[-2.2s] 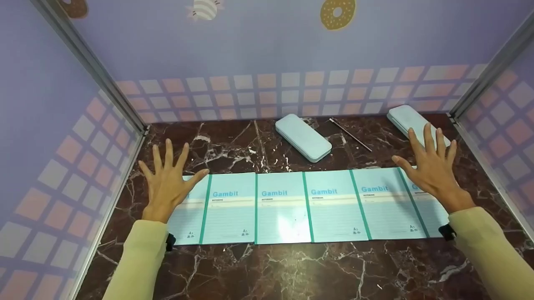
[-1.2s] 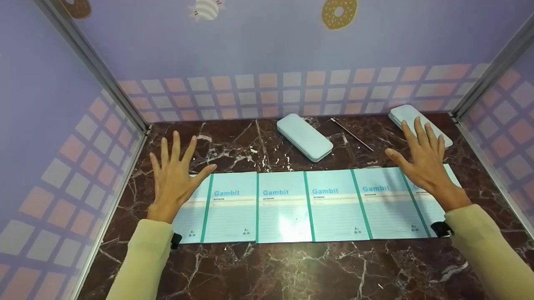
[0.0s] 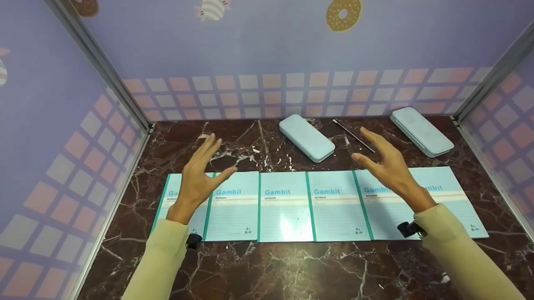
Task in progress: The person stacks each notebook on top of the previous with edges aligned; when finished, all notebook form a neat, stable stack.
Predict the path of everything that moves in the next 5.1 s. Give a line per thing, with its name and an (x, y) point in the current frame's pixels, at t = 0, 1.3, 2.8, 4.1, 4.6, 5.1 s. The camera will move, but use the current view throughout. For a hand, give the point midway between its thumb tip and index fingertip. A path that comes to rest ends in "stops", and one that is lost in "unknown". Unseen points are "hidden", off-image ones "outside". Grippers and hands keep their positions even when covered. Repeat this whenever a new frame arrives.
left hand: (225, 152) (256, 179) (266, 201) stops
right hand: (355, 140) (312, 171) (299, 197) stops

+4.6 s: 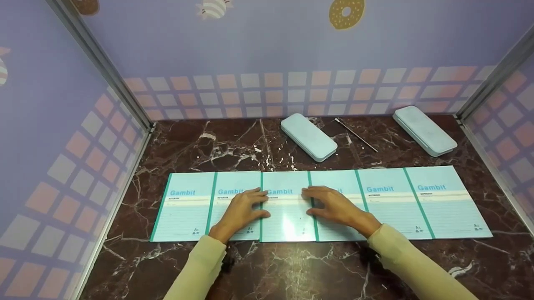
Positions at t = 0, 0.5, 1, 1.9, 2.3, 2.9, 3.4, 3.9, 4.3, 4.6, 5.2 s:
light blue Gambit notebook: (287, 206) (287, 206) (287, 206) (287, 211) (288, 215) stops
left hand: (267, 203) (267, 202) (267, 202) (267, 206) (267, 210) (267, 213) (262, 226) (258, 241) (261, 240) (259, 239) (256, 235)
right hand: (301, 198) (301, 199) (301, 200) (302, 206) (303, 209) (303, 213) (311, 224) (314, 240) stops

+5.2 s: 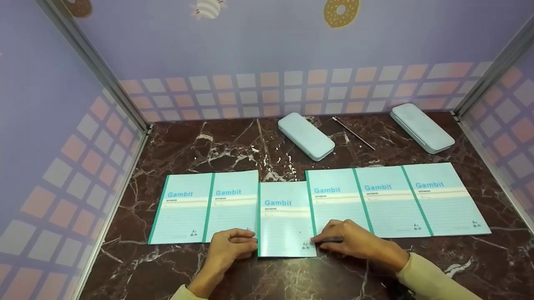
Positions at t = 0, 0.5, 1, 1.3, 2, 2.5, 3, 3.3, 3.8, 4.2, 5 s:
light blue Gambit notebook: (285, 218) (286, 217) (284, 208) (283, 205) (293, 196) (304, 191) (316, 190) (323, 193) (331, 196) (334, 199) (335, 202)
left hand: (254, 236) (259, 230) (257, 219) (257, 216) (266, 210) (276, 204) (290, 205) (297, 206) (307, 210) (310, 211) (312, 215)
right hand: (313, 240) (313, 238) (310, 218) (308, 216) (319, 206) (330, 200) (340, 201) (346, 199) (353, 203) (356, 205) (356, 209)

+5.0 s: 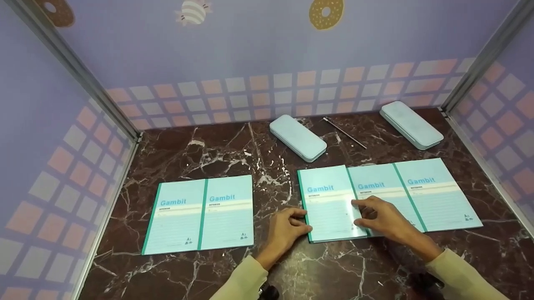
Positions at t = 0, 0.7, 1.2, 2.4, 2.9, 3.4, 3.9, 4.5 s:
light blue Gambit notebook: (330, 203) (331, 204) (331, 204) (331, 203) (326, 203) (312, 203) (308, 203) (307, 203)
left hand: (306, 217) (306, 216) (305, 215) (308, 211) (302, 211) (287, 212) (283, 212) (287, 224)
right hand: (350, 208) (348, 212) (348, 211) (347, 211) (344, 211) (331, 211) (327, 215) (329, 219)

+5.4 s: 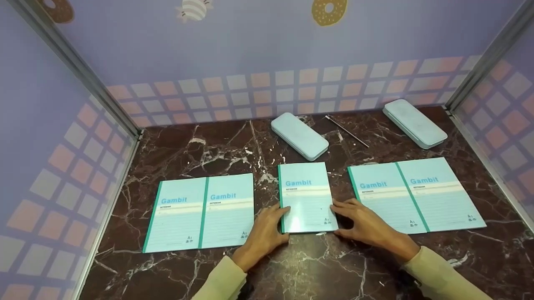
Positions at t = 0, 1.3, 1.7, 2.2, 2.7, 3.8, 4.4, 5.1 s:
left hand: (286, 217) (285, 220) (273, 212) (231, 193) (211, 196) (209, 206) (210, 207) (205, 202)
right hand: (329, 214) (329, 213) (323, 197) (287, 192) (263, 196) (250, 209) (255, 208) (258, 207)

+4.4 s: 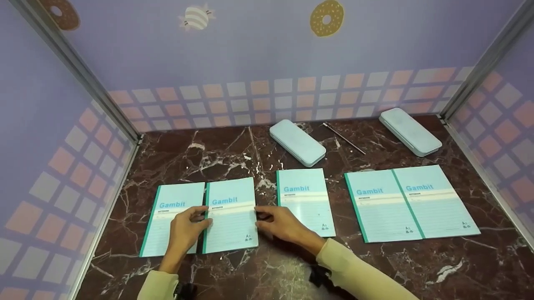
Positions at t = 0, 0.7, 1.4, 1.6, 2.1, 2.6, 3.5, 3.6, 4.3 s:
light blue Gambit notebook: (230, 215) (232, 211) (232, 210) (233, 210) (246, 201) (266, 194) (298, 194) (300, 195) (305, 200)
left hand: (208, 211) (203, 207) (202, 207) (204, 207) (217, 203) (237, 198) (270, 196) (272, 196) (277, 202)
right hand: (252, 213) (256, 212) (254, 211) (255, 209) (267, 200) (288, 196) (318, 197) (319, 198) (323, 203)

